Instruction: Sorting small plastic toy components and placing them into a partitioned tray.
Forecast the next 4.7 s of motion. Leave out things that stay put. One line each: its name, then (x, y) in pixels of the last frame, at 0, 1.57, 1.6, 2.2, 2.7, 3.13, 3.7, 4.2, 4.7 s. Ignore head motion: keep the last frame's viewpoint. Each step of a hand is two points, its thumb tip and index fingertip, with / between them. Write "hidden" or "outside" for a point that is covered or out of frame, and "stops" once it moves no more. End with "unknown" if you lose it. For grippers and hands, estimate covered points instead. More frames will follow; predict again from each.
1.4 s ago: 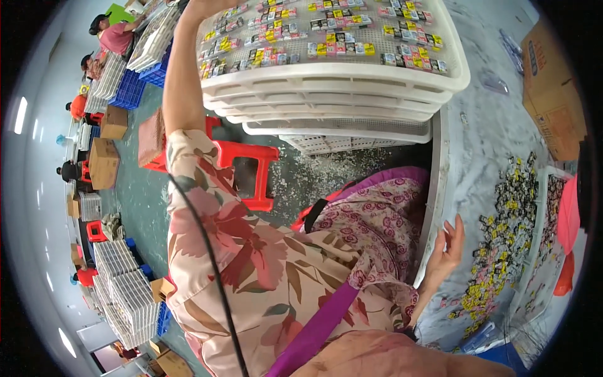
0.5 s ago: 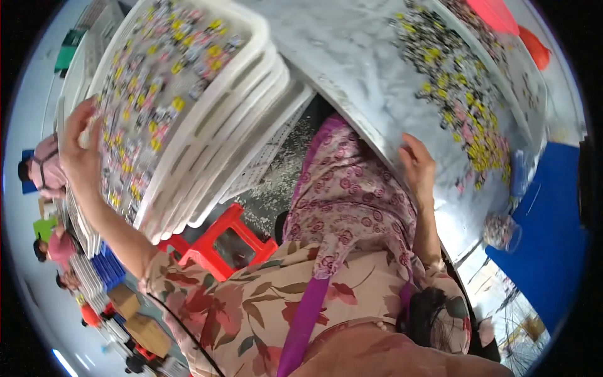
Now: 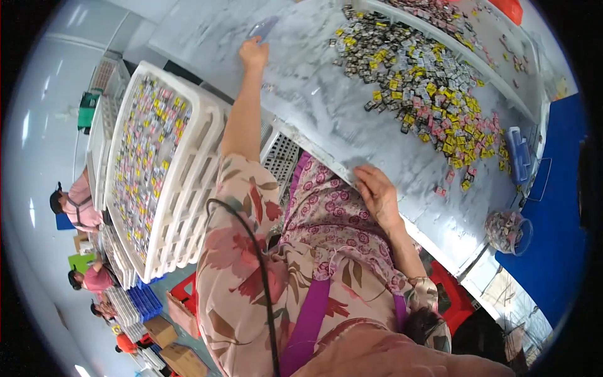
clear plastic partitioned tray: (258, 36) (402, 165) stops
row of black, yellow and pink toy pieces: hidden hidden hidden hidden (416, 145) (419, 146) (392, 153) (389, 155) (390, 176)
left hand: (270, 43)/(264, 38) (411, 129)/(419, 119) (414, 128)/(422, 118) (404, 121)/(413, 114) (410, 141)/(409, 134) (413, 150)/(416, 139) (384, 154)/(390, 142) (379, 160)/(388, 149) (381, 185)/(395, 172)
right hand: (363, 183)/(359, 172) (439, 138)/(440, 126) (439, 137)/(441, 125) (421, 144)/(426, 139) (425, 153)/(428, 140) (425, 155)/(426, 142) (398, 166)/(404, 150) (397, 169)/(399, 153) (413, 198)/(420, 185)

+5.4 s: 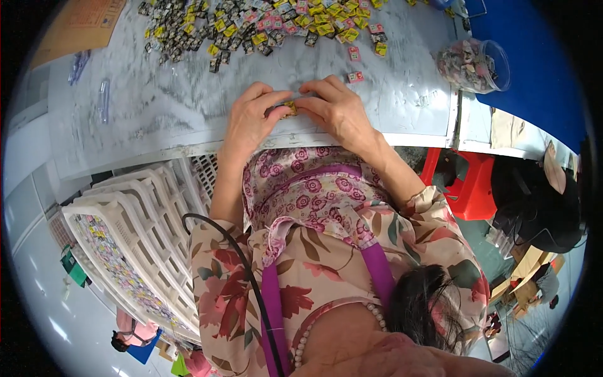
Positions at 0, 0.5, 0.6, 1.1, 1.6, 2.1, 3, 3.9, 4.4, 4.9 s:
left hand: (289, 112)/(289, 95) (311, 44)/(309, 34) (309, 43)/(305, 34) (277, 71)/(286, 62) (284, 77)/(283, 62) (295, 83)/(296, 65) (272, 33)/(270, 26) (288, 85)/(284, 70) (280, 43)/(275, 32) (274, 83)/(275, 65)
right hand: (308, 112)/(301, 102) (344, 35)/(342, 17) (343, 33)/(340, 17) (311, 66)/(303, 56) (318, 68)/(311, 54) (330, 71)/(318, 57) (298, 37)/(297, 26) (302, 35)/(293, 27) (313, 36)/(302, 22) (330, 67)/(324, 51)

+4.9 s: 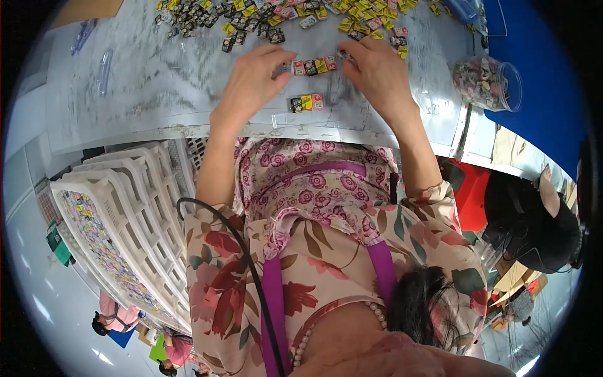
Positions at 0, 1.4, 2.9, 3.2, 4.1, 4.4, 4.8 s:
clear plastic partitioned tray: (307, 115) (307, 115) (304, 109) (305, 107) (303, 106) (303, 106) (305, 100)
row of black, yellow and pink toy pieces: (306, 103) (306, 103) (306, 103) (306, 103) (306, 103) (306, 103) (300, 91)
long row of multicolored toy pieces: (315, 66) (311, 66) (305, 113) (305, 110) (303, 109) (303, 109) (311, 102)
left hand: (288, 71)/(291, 53) (287, 79)/(286, 59) (287, 123)/(285, 108) (286, 120)/(281, 105) (292, 119)/(296, 110) (297, 125)/(303, 113) (307, 117)/(313, 75)
right hand: (347, 63)/(344, 46) (341, 68)/(335, 49) (330, 118)/(322, 102) (328, 116)/(321, 99) (328, 133)/(317, 104) (329, 134)/(319, 103) (348, 114)/(351, 85)

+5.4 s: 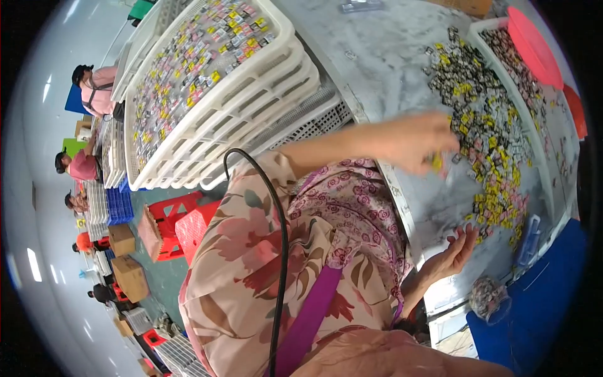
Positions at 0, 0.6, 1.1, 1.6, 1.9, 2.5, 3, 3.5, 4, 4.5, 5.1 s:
clear plastic partitioned tray: (437, 161) outside hidden hidden hidden hidden hidden hidden hidden hidden hidden
clear plastic partitioned tray: hidden hidden hidden (398, 33) (357, 6) (354, 6) (347, 11) (422, 158) (429, 177) stops
left hand: (430, 162)/(453, 147) outside outside (376, 15)/(375, 11) (349, 13)/(344, 11) (343, 8)/(336, 2) (352, 7)/(344, 0) (414, 156)/(417, 152) (461, 146)/(468, 149) (456, 165)/(464, 162) (448, 169)/(452, 164)
right hand: (464, 237)/(475, 228) (444, 223)/(448, 214) (442, 222)/(446, 214) (433, 225)/(436, 216) (427, 218)/(433, 207) (425, 214)/(432, 203) (461, 172)/(470, 168) (464, 179)/(469, 171) (469, 176)/(475, 167) (457, 193)/(466, 181) (450, 185)/(461, 176)

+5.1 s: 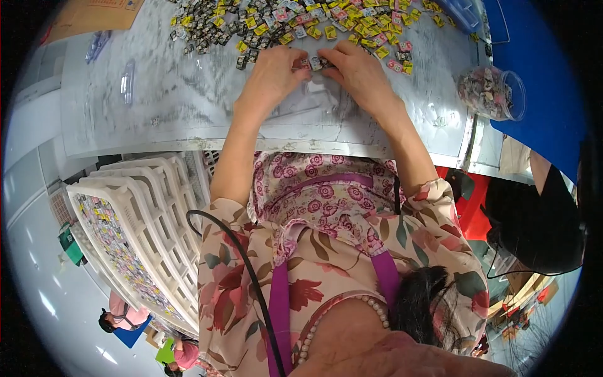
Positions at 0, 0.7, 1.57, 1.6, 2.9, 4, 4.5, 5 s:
clear plastic partitioned tray: (306, 99) (306, 99) (291, 101) (291, 101) (289, 106) (299, 112) stops
row of pink, blue and black toy pieces: (315, 63) (288, 98) (288, 89) (288, 89) (293, 93) (296, 102) stops
left hand: (306, 67)/(304, 58) (281, 102)/(284, 87) (268, 102)/(264, 85) (264, 103)/(260, 86) (282, 119)/(265, 98) (287, 46)/(288, 34) (288, 62)/(289, 52) (296, 55)/(296, 47)
right hand: (328, 71)/(324, 53) (299, 106)/(297, 90) (320, 117)/(309, 104) (321, 117)/(310, 103) (319, 118)/(323, 114) (322, 36)/(313, 27) (312, 40)/(305, 30) (317, 46)/(308, 33)

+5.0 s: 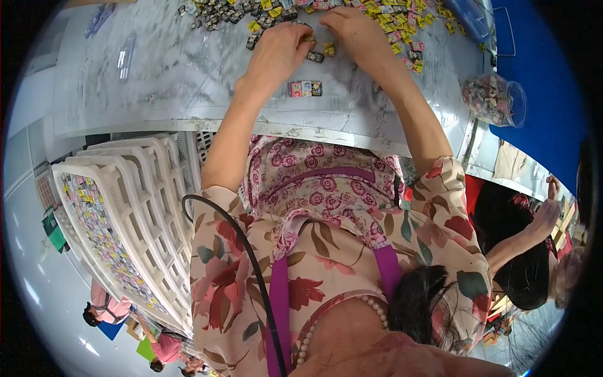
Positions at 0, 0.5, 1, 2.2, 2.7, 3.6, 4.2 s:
small yellow toy piece: (309, 41) (317, 47) (319, 50) (319, 37) (321, 49) (317, 55) (317, 55)
small black toy piece: (316, 57) (316, 57) (316, 57) (316, 57) (336, 49) (328, 55) (328, 55)
small black toy piece: hidden hidden hidden hidden hidden (304, 30) (307, 52)
left hand: (309, 43)/(310, 35) (316, 54)/(319, 41) (313, 67)/(314, 58) (318, 37)/(313, 33) (321, 48)/(323, 38) (298, 33)/(305, 20) (307, 59)/(308, 44)
right hand: (333, 36)/(326, 22) (346, 44)/(345, 36) (348, 55)/(343, 41) (373, 48)/(371, 34) (362, 11)/(365, 5) (362, 59)/(365, 47) (393, 50)/(394, 38)

